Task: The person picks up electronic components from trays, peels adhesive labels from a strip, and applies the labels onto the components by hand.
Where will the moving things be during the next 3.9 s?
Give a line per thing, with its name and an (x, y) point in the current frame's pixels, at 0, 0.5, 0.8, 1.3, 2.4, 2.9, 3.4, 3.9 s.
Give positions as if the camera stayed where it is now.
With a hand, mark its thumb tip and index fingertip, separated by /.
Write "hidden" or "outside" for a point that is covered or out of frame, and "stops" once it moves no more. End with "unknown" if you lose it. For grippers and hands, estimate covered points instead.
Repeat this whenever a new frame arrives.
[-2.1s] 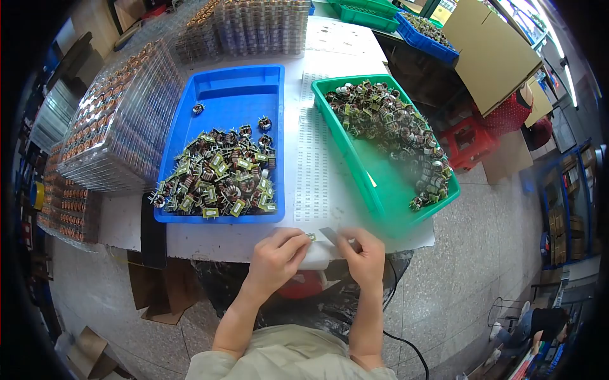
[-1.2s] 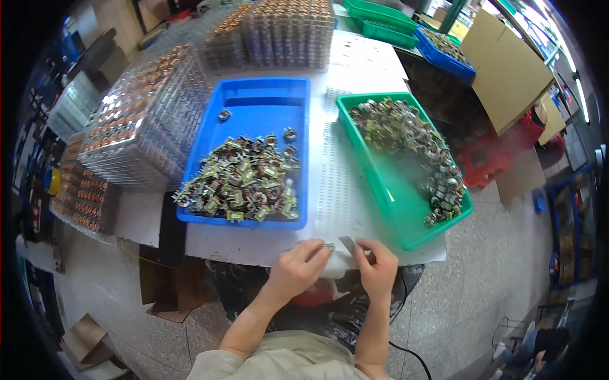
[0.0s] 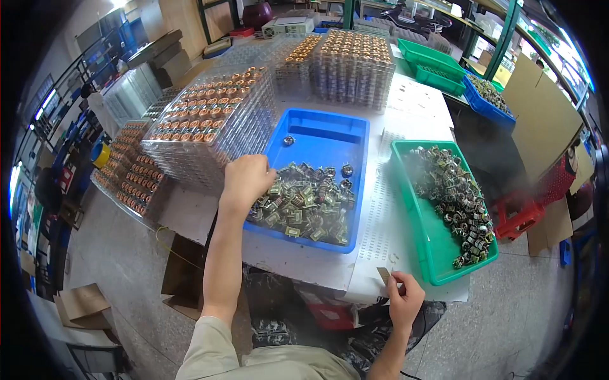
left hand: (269, 172)/(262, 170) (345, 274)/(348, 269) (364, 282)/(367, 270) (363, 282)/(367, 269) (363, 282)/(365, 271) (363, 282)/(366, 271) (361, 280)/(360, 274) (360, 280)/(360, 274)

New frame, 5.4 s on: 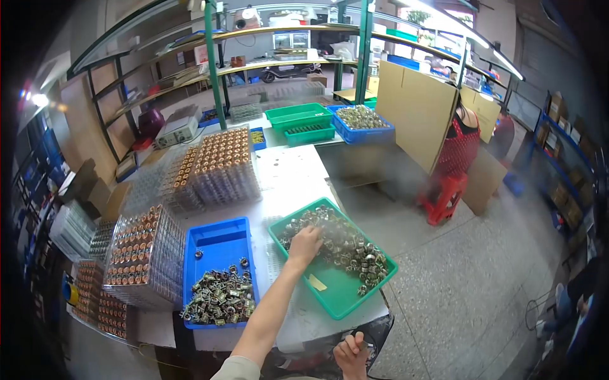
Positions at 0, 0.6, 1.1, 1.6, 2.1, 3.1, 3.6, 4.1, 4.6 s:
flat metal blade: hidden (387, 346) (346, 340) (301, 333) (295, 330) stops
copper coil component with yellow base: hidden (310, 233) (306, 306) (281, 327) stops
left hand: (321, 241)/(321, 231) (310, 239)/(310, 233) (301, 307)/(307, 303) (282, 332)/(279, 323) stops
right hand: (363, 337)/(362, 346) (386, 345)/(382, 344) (345, 339)/(342, 339) (304, 332)/(306, 329) stops

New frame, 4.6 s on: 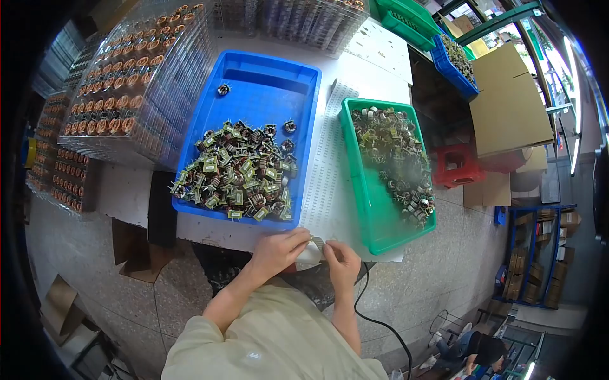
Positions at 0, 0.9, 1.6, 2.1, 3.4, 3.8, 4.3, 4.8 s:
flat metal blade: (320, 243) (329, 241) (328, 242) (335, 240) (328, 243) (345, 252) (335, 240) (333, 237)
left hand: (305, 243)/(306, 236) (307, 234)/(307, 233) (310, 207)/(303, 208) (322, 270)/(309, 281) (317, 249)/(315, 239) (313, 246)/(314, 239) (306, 252)/(316, 240) (312, 253)/(325, 240)
right hand: (326, 247)/(328, 243) (334, 245)/(336, 241) (334, 244)/(335, 241) (338, 243)/(338, 240) (334, 247)/(335, 243) (355, 253)/(358, 251) (341, 245)/(344, 242) (339, 239)/(342, 236)

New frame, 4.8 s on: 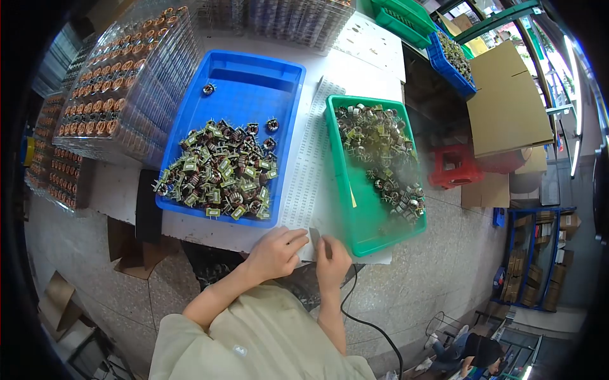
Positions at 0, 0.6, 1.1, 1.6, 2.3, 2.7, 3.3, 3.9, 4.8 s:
left hand: (292, 253)/(305, 240) (293, 252)/(304, 241) (292, 252)/(304, 242) (295, 253)/(303, 242) (293, 253)/(304, 242) (293, 245)/(297, 236) stops

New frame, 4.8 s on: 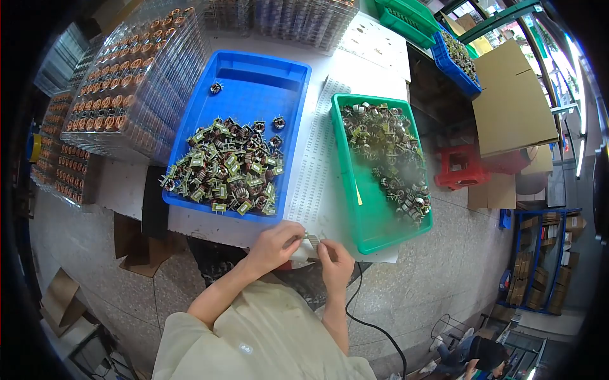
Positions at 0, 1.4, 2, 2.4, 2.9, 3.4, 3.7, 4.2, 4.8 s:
flat metal blade: (314, 242) (322, 240) (321, 241) (321, 243) (317, 235) (315, 233) (314, 232) (316, 232) (332, 270)
copper coil component with yellow base: (304, 236) hidden hidden (209, 124) hidden hidden hidden hidden hidden
left hand: (299, 240)/(300, 233) (300, 241)/(304, 235) (254, 221)/(254, 212) (206, 137)/(212, 120) (211, 156)/(213, 140) (302, 246)/(305, 237) (302, 243)/(304, 235) (300, 244)/(304, 234) (362, 223)/(367, 218)
right hand: (320, 245)/(322, 242) (328, 246)/(330, 242) (326, 246)/(328, 244) (326, 247)/(328, 245) (323, 240)/(326, 237) (322, 236)/(324, 233) (321, 236)/(324, 232) (323, 237)/(326, 233) (334, 271)/(335, 269)

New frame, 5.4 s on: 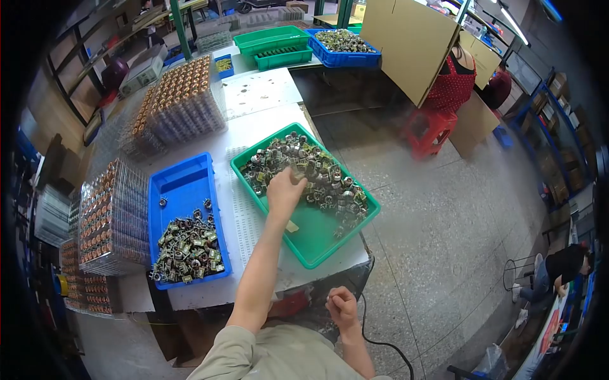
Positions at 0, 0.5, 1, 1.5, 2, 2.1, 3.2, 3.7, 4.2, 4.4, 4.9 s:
flat metal blade: (330, 298) (304, 295) (277, 274) stops
copper coil component with yellow base: (298, 177) (279, 247) (260, 273) (261, 274) (261, 274) (261, 274) (261, 272) (263, 272) (218, 268) (179, 234) hidden
left hand: (306, 179)/(293, 179) (280, 250)/(275, 240) (261, 278)/(256, 270) (261, 278)/(256, 270) (261, 278)/(256, 270) (261, 278)/(256, 270) (260, 279)/(258, 274) (262, 280)/(262, 273) (215, 275)/(211, 273) (179, 243)/(175, 240) (202, 218)/(204, 216)
right hand: (331, 299)/(332, 296) (308, 295)/(310, 291) (283, 275)/(284, 271) stops

